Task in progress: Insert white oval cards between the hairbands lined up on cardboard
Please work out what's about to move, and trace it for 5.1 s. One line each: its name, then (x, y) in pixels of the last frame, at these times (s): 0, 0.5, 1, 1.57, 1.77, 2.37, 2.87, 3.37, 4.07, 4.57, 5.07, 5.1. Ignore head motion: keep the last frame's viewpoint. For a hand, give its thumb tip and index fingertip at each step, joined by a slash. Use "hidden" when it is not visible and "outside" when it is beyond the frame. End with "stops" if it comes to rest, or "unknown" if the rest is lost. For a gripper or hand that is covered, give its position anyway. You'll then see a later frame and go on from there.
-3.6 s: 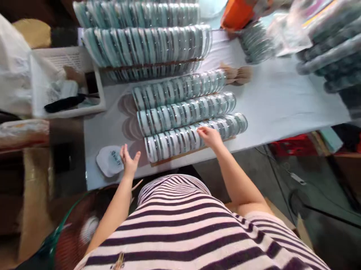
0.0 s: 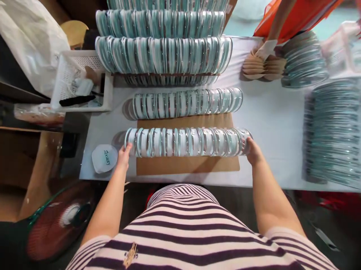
row of teal and white hairbands: (187, 143) (189, 152) (186, 152) (190, 153) stops
left hand: (131, 142)/(130, 142) (132, 149)/(129, 144) (133, 146)/(136, 141) (133, 146)/(134, 139) (137, 149)/(136, 140) (142, 153)/(145, 147) (142, 153)/(145, 146) (154, 161)/(156, 148) (155, 162)/(157, 149) (165, 161)/(167, 148) stops
right hand: (245, 137)/(240, 140) (224, 142)/(225, 141) (137, 141)/(137, 140) (136, 171)/(140, 172) (140, 154)/(144, 154) (149, 145)/(150, 139) (150, 171)/(151, 169) (159, 142)/(161, 140) (161, 166)/(163, 164) (169, 148)/(169, 147) (172, 146)/(173, 142) (172, 146)/(173, 142)

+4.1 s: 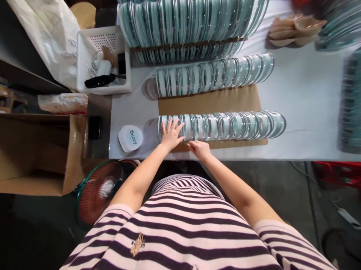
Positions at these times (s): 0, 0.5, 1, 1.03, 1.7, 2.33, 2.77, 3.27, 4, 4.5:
left hand: (184, 138)/(186, 124) (194, 136)/(195, 123) (194, 136)/(195, 123) (194, 137)/(195, 123) (194, 136)/(196, 123) (207, 134)/(209, 121) (206, 135)/(209, 122) (219, 135)/(220, 121) (223, 135)/(225, 120) (232, 133)/(234, 119)
right hand: (190, 141)/(190, 140) (198, 122)/(196, 122) (200, 120)/(200, 117) (200, 120)/(199, 117) (203, 139)/(200, 139) (209, 117)/(208, 114) (212, 144)/(210, 146) unknown

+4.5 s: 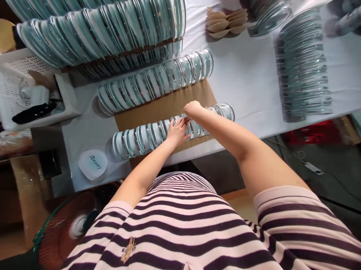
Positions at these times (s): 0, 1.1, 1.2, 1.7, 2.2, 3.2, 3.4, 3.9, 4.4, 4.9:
left hand: (189, 133)/(189, 120) (201, 132)/(200, 119) (201, 133)/(199, 119) (206, 133)/(204, 119) (212, 129)/(210, 116) (222, 127)/(221, 113) (223, 126)/(223, 113) (182, 140)/(176, 129) (94, 169)/(82, 171) (93, 168)/(89, 167)
right hand: (186, 117)/(186, 114) (199, 115)/(196, 114) (201, 118)/(199, 118) (211, 128)/(209, 130) (214, 116)/(211, 116) (225, 115)/(222, 116) (228, 131)/(226, 134) (202, 155)/(200, 154) (103, 164)/(112, 155) (105, 167)/(108, 163)

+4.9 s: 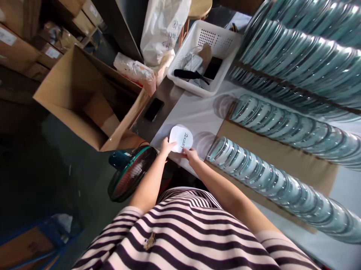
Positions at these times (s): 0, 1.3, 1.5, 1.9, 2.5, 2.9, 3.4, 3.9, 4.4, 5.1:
stack of white oval cards: (181, 139) (360, 207) outside (345, 200) (348, 203) (350, 204) (360, 213) (356, 198) (338, 194) (339, 195)
white oval card: hidden outside outside (347, 235) (334, 228) hidden hidden hidden hidden hidden
white oval card: hidden hidden hidden hidden hidden hidden outside outside (339, 226) (329, 223)
left hand: (178, 143)/(172, 138) outside outside (359, 215)/(350, 199) outside/(356, 202) outside/(357, 205) outside outside/(360, 197) (348, 207)/(346, 195) (351, 209)/(345, 195)
right hand: (182, 149)/(186, 148) outside outside/(359, 269) (353, 248)/(345, 244) (334, 237)/(326, 233) (338, 235)/(327, 228) outside outside (334, 237)/(328, 233) (334, 229)/(326, 233)

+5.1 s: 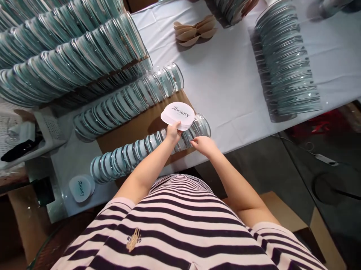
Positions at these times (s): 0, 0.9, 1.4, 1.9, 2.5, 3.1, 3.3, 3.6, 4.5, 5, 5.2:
stack of white oval cards: (178, 116) (163, 121) (163, 121) (164, 121) (160, 128) (151, 124) (153, 125) (153, 126) (147, 136) (138, 131) (139, 131)
white oval card: hidden (191, 155) (181, 139) hidden hidden hidden hidden hidden hidden hidden hidden
white oval card: hidden hidden hidden hidden (166, 125) (178, 160) (174, 150) (172, 144) hidden hidden hidden
white oval card: hidden hidden hidden hidden hidden hidden hidden hidden (152, 132) (169, 163) (165, 161)
left hand: (180, 121)/(177, 114) (165, 126)/(162, 118) (166, 127)/(163, 119) (166, 127)/(164, 119) (164, 134)/(163, 126) (152, 131)/(151, 123) (155, 131)/(154, 124) (155, 131)/(153, 124) (151, 141)/(150, 135) (139, 137)/(139, 129) (140, 136)/(139, 129)
right hand: (190, 140)/(193, 145) (196, 158)/(195, 155) (186, 146)/(186, 147) (176, 144)/(175, 143) (174, 128)/(178, 120) (183, 167)/(183, 165) (177, 159)/(178, 157) (175, 152)/(177, 152) (158, 136)/(161, 124) (173, 170)/(176, 167) (169, 172)/(171, 168)

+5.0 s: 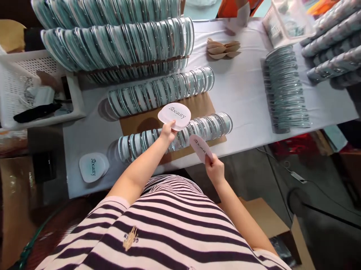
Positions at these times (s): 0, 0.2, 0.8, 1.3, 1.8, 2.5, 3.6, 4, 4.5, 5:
stack of white oval cards: (174, 116) (174, 117) (174, 117) (174, 117) (175, 119) (171, 122) (161, 119) stops
white oval card: (201, 149) (195, 147) (187, 138) (188, 136) hidden hidden hidden hidden hidden hidden
white oval card: hidden hidden hidden hidden hidden (176, 122) (177, 145) (178, 143) (176, 142) hidden
left hand: (176, 121)/(173, 115) (175, 121)/(172, 116) (175, 122)/(173, 116) (175, 122)/(173, 116) (176, 123)/(175, 117) (174, 129)/(173, 123) (162, 122)/(160, 116) stops
right hand: (207, 155)/(206, 154) (200, 157)/(198, 156) (193, 146)/(193, 145) (190, 142)/(190, 143) (185, 145)/(184, 147) (183, 127)/(183, 124) (180, 146)/(182, 146) (181, 145)/(181, 147) (177, 149)/(177, 151) (173, 137)/(171, 139)

